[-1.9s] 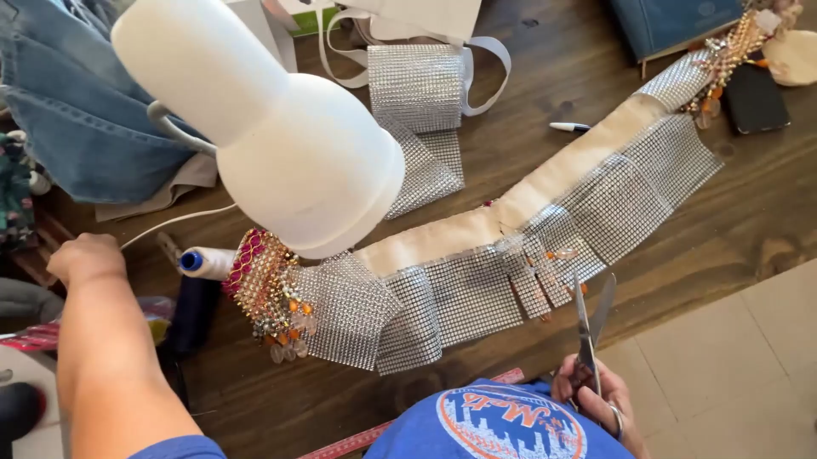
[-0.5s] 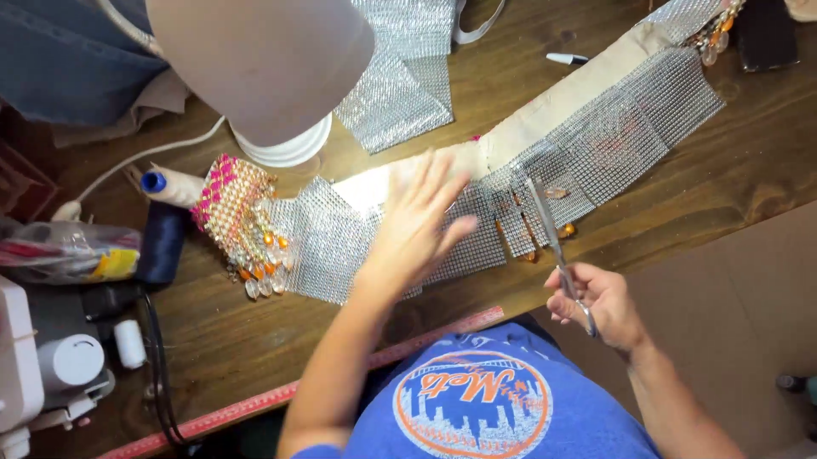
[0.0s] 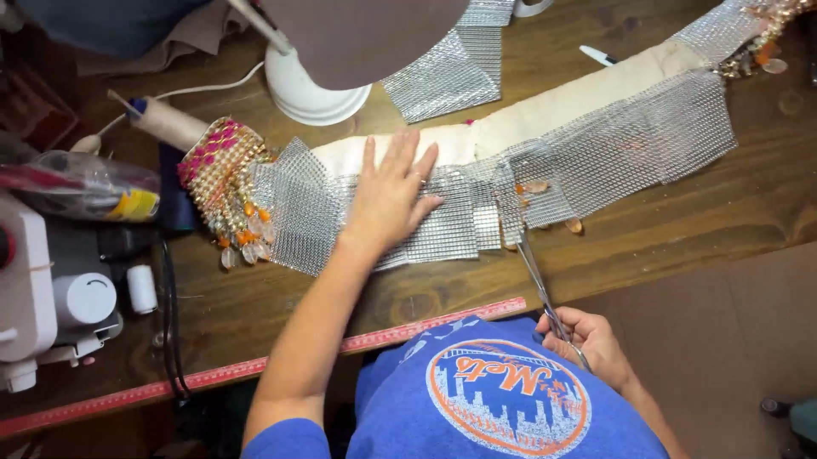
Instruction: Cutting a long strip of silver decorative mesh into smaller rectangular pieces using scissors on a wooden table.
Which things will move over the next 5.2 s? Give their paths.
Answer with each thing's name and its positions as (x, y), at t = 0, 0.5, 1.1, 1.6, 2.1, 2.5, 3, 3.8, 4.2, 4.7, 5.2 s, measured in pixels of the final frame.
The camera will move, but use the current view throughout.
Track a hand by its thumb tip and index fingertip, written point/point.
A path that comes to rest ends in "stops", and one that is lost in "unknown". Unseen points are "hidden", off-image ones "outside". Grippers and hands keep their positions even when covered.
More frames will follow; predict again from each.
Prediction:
metal scissors: (545, 301) (516, 221) (527, 263) (514, 284) (513, 284) (507, 278) (504, 265) (504, 261) (502, 258) (503, 261) (510, 287)
beaded belt with silver mesh strip: (489, 180) (483, 182) (480, 181) (476, 184) stops
left hand: (446, 198)/(440, 149) (463, 241)/(465, 228) (484, 243)/(483, 221) (489, 245)/(484, 214) stops
right hand: (542, 340)/(541, 329) (490, 243)/(509, 230) (508, 294)/(509, 286) (504, 323)/(501, 321) (497, 319)/(498, 319) (490, 317)/(497, 328) (491, 299)/(497, 306) (488, 293)/(498, 301) (486, 292)/(496, 301) (493, 296)/(498, 306) (505, 330)/(504, 335)

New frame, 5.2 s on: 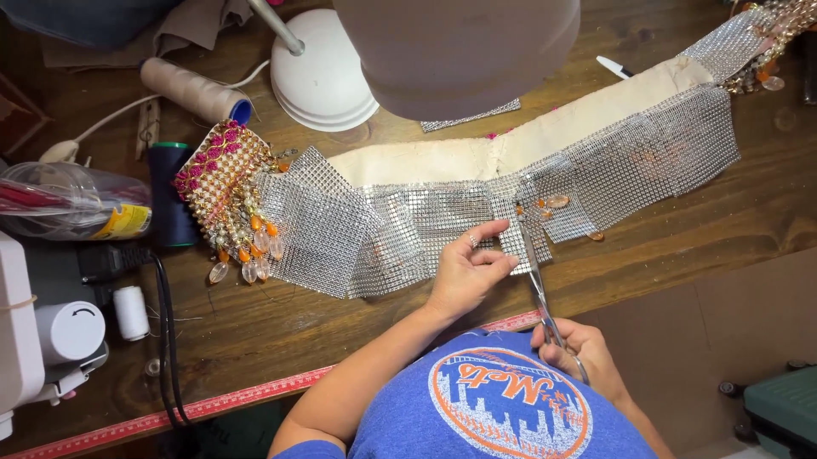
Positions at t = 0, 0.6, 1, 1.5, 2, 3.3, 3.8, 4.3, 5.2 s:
metal scissors: (543, 302) (540, 306) (539, 303) (539, 302) (532, 283) (530, 275) (530, 272) (530, 271) (538, 278)
right hand: (543, 348)/(535, 350) (535, 345)/(529, 347) (530, 340)/(532, 350) (524, 342)/(533, 351) (518, 320)/(527, 324) (514, 309)/(527, 317) (512, 310)/(526, 315) (515, 306)/(526, 312) (535, 319)/(533, 322)

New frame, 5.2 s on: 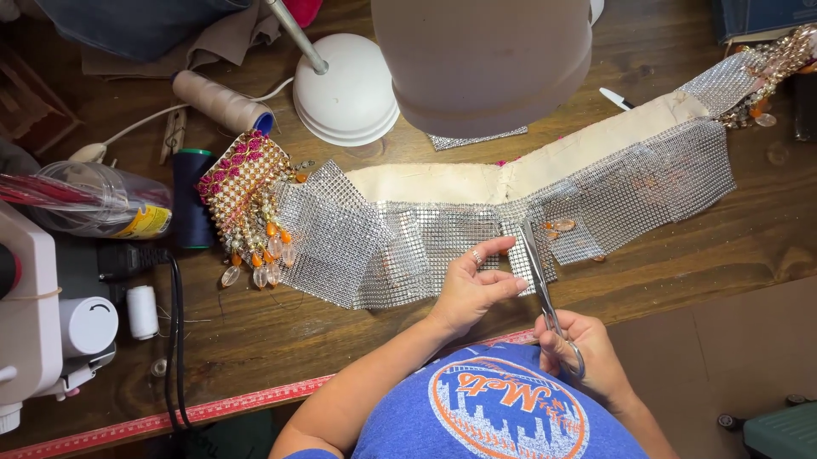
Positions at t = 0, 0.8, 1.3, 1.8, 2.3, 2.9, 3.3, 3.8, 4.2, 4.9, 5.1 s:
metal scissors: (543, 295) (535, 288) (536, 287) (552, 324) (545, 325) (543, 326) (539, 314) (536, 305) (534, 302) (533, 288) (532, 288)
left hand: (522, 285)/(514, 242) (525, 287)/(515, 244) (525, 287)/(515, 245) (520, 283)/(514, 243) (523, 287)/(516, 243) (523, 286)/(514, 258) stops
right hand: (539, 335)/(537, 339) (520, 324)/(532, 329) (519, 322)/(532, 328) (562, 374)/(549, 372) (536, 371)/(539, 374) (529, 369)/(537, 376) (529, 358)/(530, 356) (521, 337)/(529, 342) (514, 337)/(529, 345) (519, 322)/(527, 328) (519, 322)/(528, 329)

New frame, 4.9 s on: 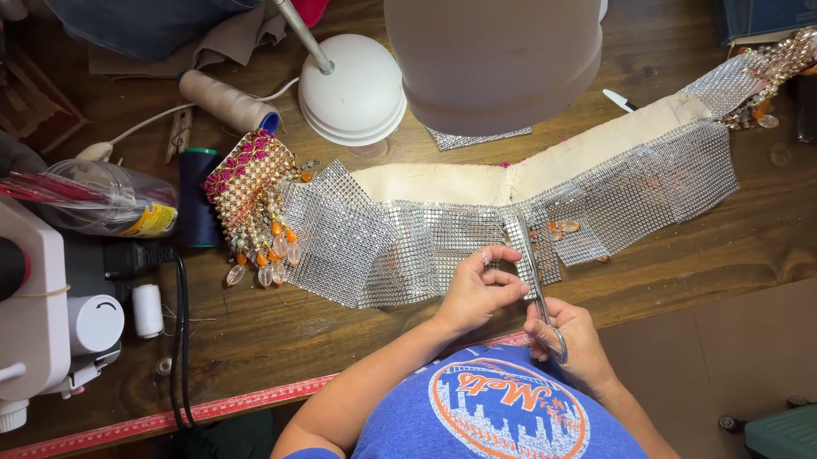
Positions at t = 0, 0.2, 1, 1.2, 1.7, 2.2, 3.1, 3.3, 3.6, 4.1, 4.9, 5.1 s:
metal scissors: (537, 288) (537, 288) (553, 313) (554, 328) (547, 331) (550, 330) (546, 327) (546, 327) (543, 321) (534, 303) (535, 293) (533, 288)
left hand: (526, 288)/(518, 260) (526, 289)/(518, 259) (524, 285)/(518, 256) (526, 288)/(517, 256) (525, 289)/(510, 261) (531, 285)/(527, 289) (530, 288)/(527, 296) (530, 288)/(527, 297) (529, 289)/(526, 297) (527, 288)/(523, 297) stops
right hand: (524, 322)/(532, 328) (524, 322)/(533, 329) (557, 359)/(545, 355) (562, 376)/(545, 371) (541, 368)/(542, 372) (536, 370)/(543, 373) (538, 369)/(537, 369) (533, 368)/(539, 375) (531, 366)/(536, 371) (526, 338)/(526, 340) (529, 327)/(527, 331) (524, 321)/(525, 328)

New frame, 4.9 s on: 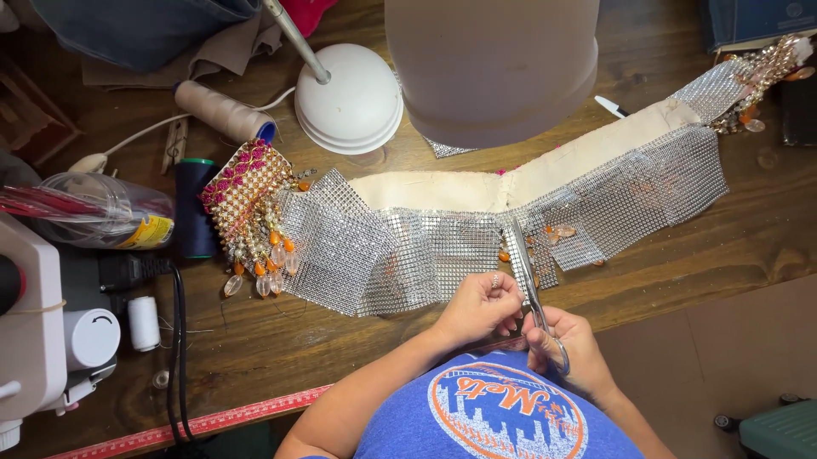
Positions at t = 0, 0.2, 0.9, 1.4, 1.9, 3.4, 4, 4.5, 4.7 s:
metal scissors: (532, 297) (530, 292) (529, 297) (544, 340) (541, 335) (528, 311) (526, 309) (523, 298) (522, 298)
right hand: (527, 331)/(526, 335) (522, 326)/(524, 333) (523, 330)/(517, 336) (549, 379)/(536, 376) (532, 378)/(535, 377) (517, 351)/(524, 352) (508, 348)/(522, 355) (512, 331)/(517, 338) (511, 333)/(511, 337)

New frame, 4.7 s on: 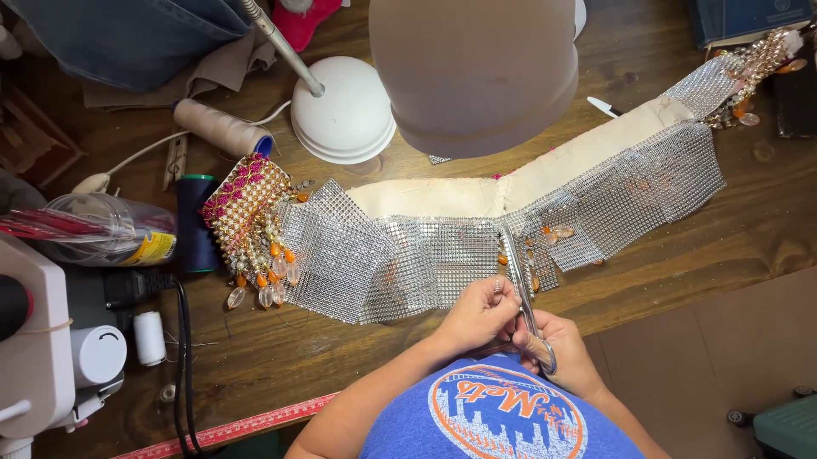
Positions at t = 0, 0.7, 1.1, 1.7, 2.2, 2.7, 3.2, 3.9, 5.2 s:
metal scissors: (523, 300) (532, 309) (585, 261) (615, 242) (604, 279) (584, 339) (579, 328) (577, 324) (567, 292)
left hand: (519, 299)/(514, 308) (501, 300)/(504, 307) (532, 312)/(530, 306) (546, 281)/(546, 278) (552, 280)/(549, 283) (550, 283)/(552, 287) stops
right hand: (514, 335)/(515, 339) (531, 362)/(538, 363) (556, 293)/(579, 278) (564, 276)/(587, 260) (578, 318)/(586, 306) (582, 370)/(568, 363) (577, 365)/(569, 362) (565, 362)/(567, 363) (558, 327)/(562, 332)

